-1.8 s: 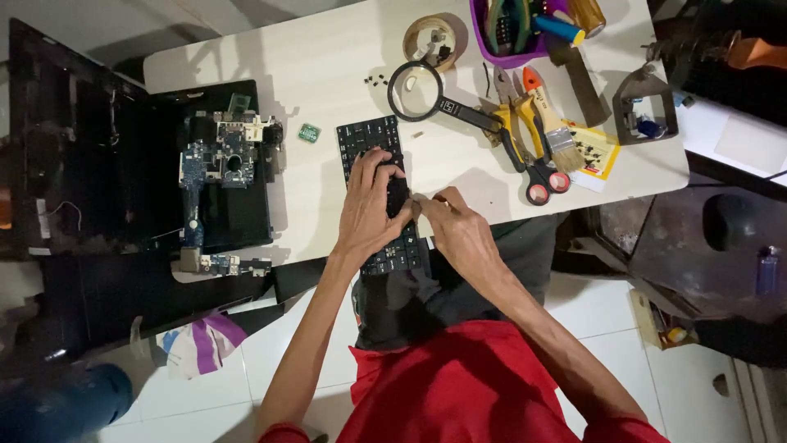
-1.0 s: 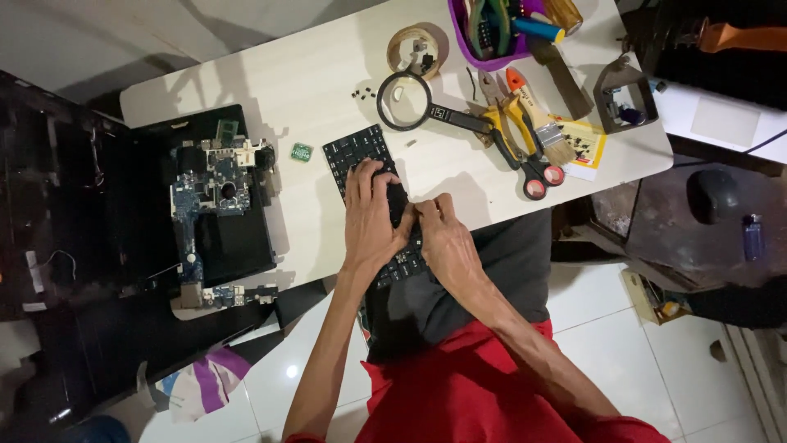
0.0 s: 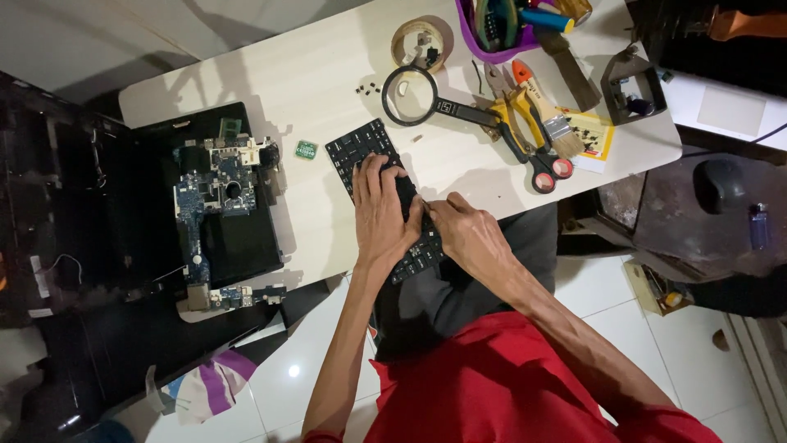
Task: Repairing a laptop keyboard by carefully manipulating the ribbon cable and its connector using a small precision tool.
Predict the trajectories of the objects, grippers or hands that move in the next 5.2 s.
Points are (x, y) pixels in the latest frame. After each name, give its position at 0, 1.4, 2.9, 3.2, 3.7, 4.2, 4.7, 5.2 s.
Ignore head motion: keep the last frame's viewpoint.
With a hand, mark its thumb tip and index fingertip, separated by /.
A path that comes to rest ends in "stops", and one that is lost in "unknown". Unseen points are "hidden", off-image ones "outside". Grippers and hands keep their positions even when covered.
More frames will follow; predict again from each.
thin metal tweezers: (429, 207) (440, 206) (425, 216) (433, 212) (461, 182) hidden hidden hidden
black magnifying glass: (434, 103) (434, 103) (434, 103) (434, 103) (434, 103) (430, 105) (450, 132) (438, 224)
left hand: (420, 197)/(404, 175) (424, 197)/(403, 169) (403, 210)/(384, 180) (404, 212)/(387, 180) (401, 212)/(383, 181) (393, 214)/(378, 181) (391, 215)/(377, 180) (377, 235)/(378, 185)
right hand: (435, 212)/(431, 210) (439, 208)/(433, 201) (404, 230)/(415, 203) (406, 213)/(418, 201) (465, 182)/(448, 183) (450, 121)/(457, 101) (465, 146)/(475, 124) (474, 215)/(461, 196)

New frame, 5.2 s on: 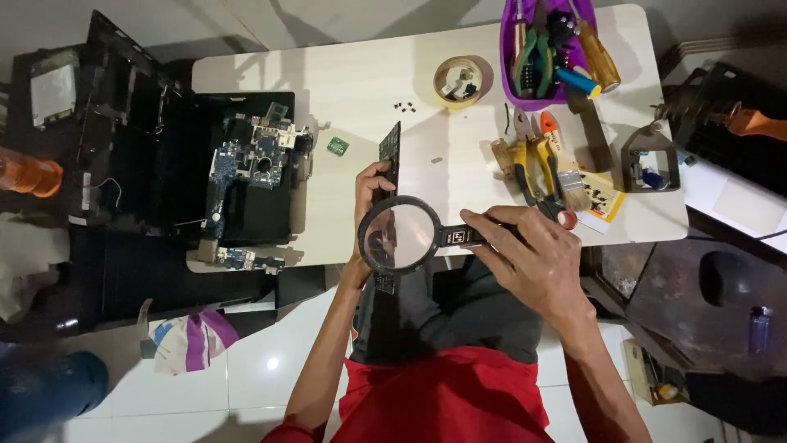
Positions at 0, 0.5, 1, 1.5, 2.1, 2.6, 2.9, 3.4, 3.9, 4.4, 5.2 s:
black laptop keyboard: (390, 207) (391, 208) (390, 208) (402, 210) (407, 215) stops
thin metal tweezers: hidden hidden hidden hidden hidden (467, 203) (467, 202) (459, 209) (445, 206) (443, 214) (444, 206)
black magnifying glass: (439, 236) (440, 240) (439, 243) (504, 168) (491, 169) stops
left hand: (380, 233)/(393, 191) (391, 202)/(396, 194) (399, 205)/(398, 191) (423, 220)/(417, 194) (428, 229)/(427, 199) (426, 234)/(427, 202) (426, 234)/(426, 203) (426, 233)/(426, 202) (427, 234)/(426, 203) (428, 224)/(426, 199) (429, 227)/(424, 204)
right hand: (474, 235)/(465, 214) (474, 241)/(466, 217) (473, 244)/(467, 221) (513, 188)/(526, 175) (489, 178)/(484, 193) (474, 200)/(463, 203) (468, 202)/(463, 202) (466, 213)/(461, 205) (450, 209)/(446, 209) (448, 212)/(444, 215) (453, 206)/(451, 208)

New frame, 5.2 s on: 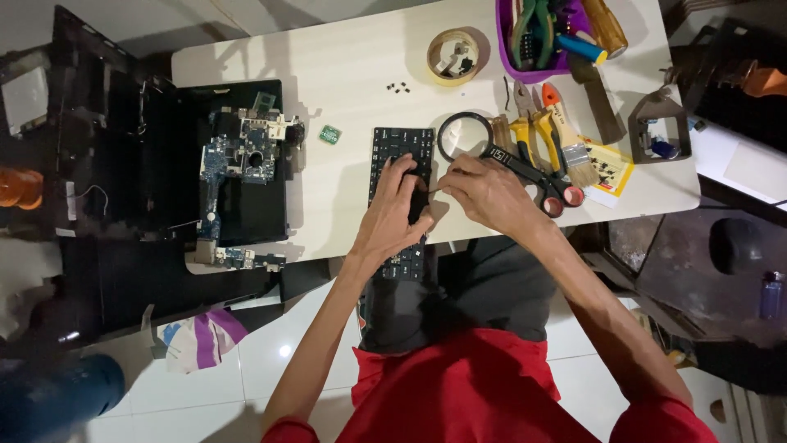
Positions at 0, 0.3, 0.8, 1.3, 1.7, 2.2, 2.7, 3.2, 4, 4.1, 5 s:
thin metal tweezers: (439, 190) (436, 194) (435, 200) (440, 204) (450, 174) (430, 209) (424, 212) stops
left hand: (426, 211)/(419, 189) (420, 214)/(416, 181) (420, 217)/(412, 200) (419, 217)/(412, 202) (407, 220)/(403, 206) (406, 230)/(404, 210) (403, 230)/(405, 212) (404, 229)/(404, 212) (405, 228)/(401, 213) (409, 225)/(403, 212) (411, 222)/(403, 213)
right hand: (448, 189)/(447, 191) (446, 196)/(445, 196) (442, 199)/(442, 200) (448, 204)/(447, 206) (453, 178)/(449, 174) (442, 202)/(444, 210) (439, 198)/(439, 212) (433, 197)/(435, 209) (432, 210)/(430, 215) (432, 211)/(429, 215) (432, 212)/(435, 212)

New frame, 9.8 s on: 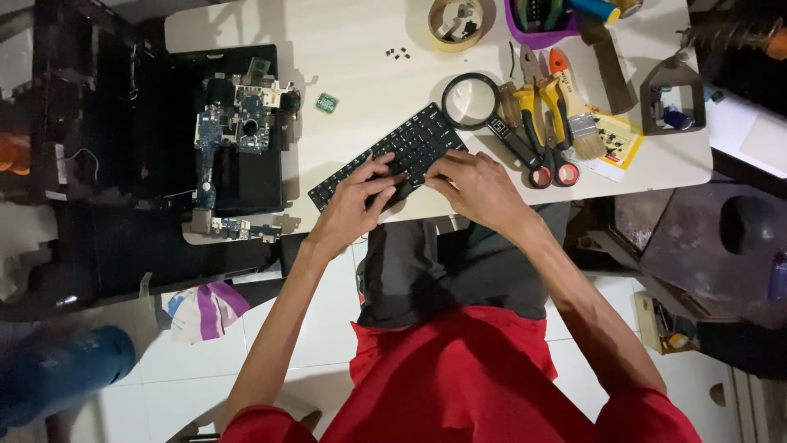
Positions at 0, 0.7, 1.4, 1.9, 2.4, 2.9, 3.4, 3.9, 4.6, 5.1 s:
thin metal tweezers: (425, 182) (424, 192) (426, 182) (425, 181) (416, 168) stops
left hand: (393, 191)/(402, 183) (401, 195)/(407, 177) (396, 192)/(403, 168) (392, 195)/(400, 166) (403, 192)/(393, 162) (402, 188)/(393, 161) (403, 184)/(393, 158) stops
right hand: (433, 183)/(431, 179) (426, 199)/(424, 194) (430, 186)/(430, 182) (430, 185)/(429, 183) (421, 166)/(417, 168) (424, 171)/(421, 168) (429, 165)/(421, 165) (423, 163)/(420, 170) (417, 159)/(426, 168) (421, 172)/(418, 174)

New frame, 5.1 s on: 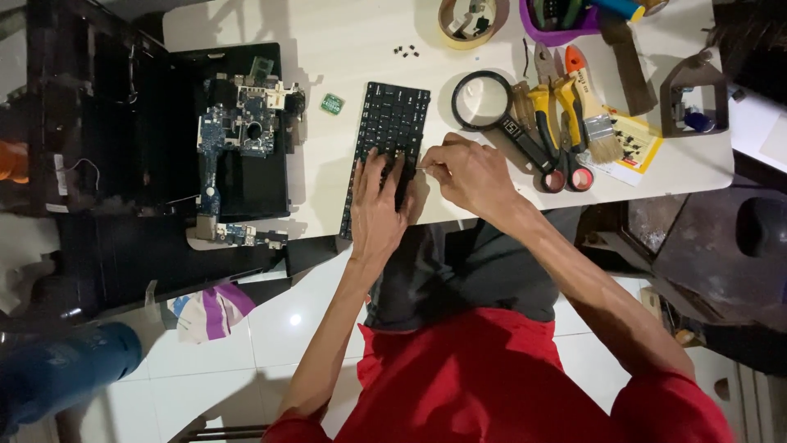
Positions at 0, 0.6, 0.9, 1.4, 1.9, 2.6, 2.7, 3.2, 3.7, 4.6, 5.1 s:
thin metal tweezers: (425, 166) (424, 162) (426, 164) (435, 167) (439, 174) (422, 175) (421, 174) (419, 177) (415, 178) (419, 185) (415, 188)
left hand: (414, 181)/(404, 152) (411, 178)/(403, 156) (413, 180)/(404, 159) (408, 186)/(402, 155) (409, 180)/(403, 155) (409, 181)/(403, 155) (412, 184)/(402, 154) (408, 179)/(399, 152) (407, 181)/(401, 155) (402, 189)/(400, 157) (408, 199)/(403, 160)
right hand: (433, 172)/(430, 174) (428, 162)/(428, 165) (429, 163)/(430, 166) (439, 175)/(425, 176) (437, 175)/(435, 187) (430, 181)/(423, 181) (431, 182)/(423, 183) (429, 177)/(424, 185) (424, 182)/(421, 186) (429, 187)/(426, 194) (429, 193)/(425, 200)

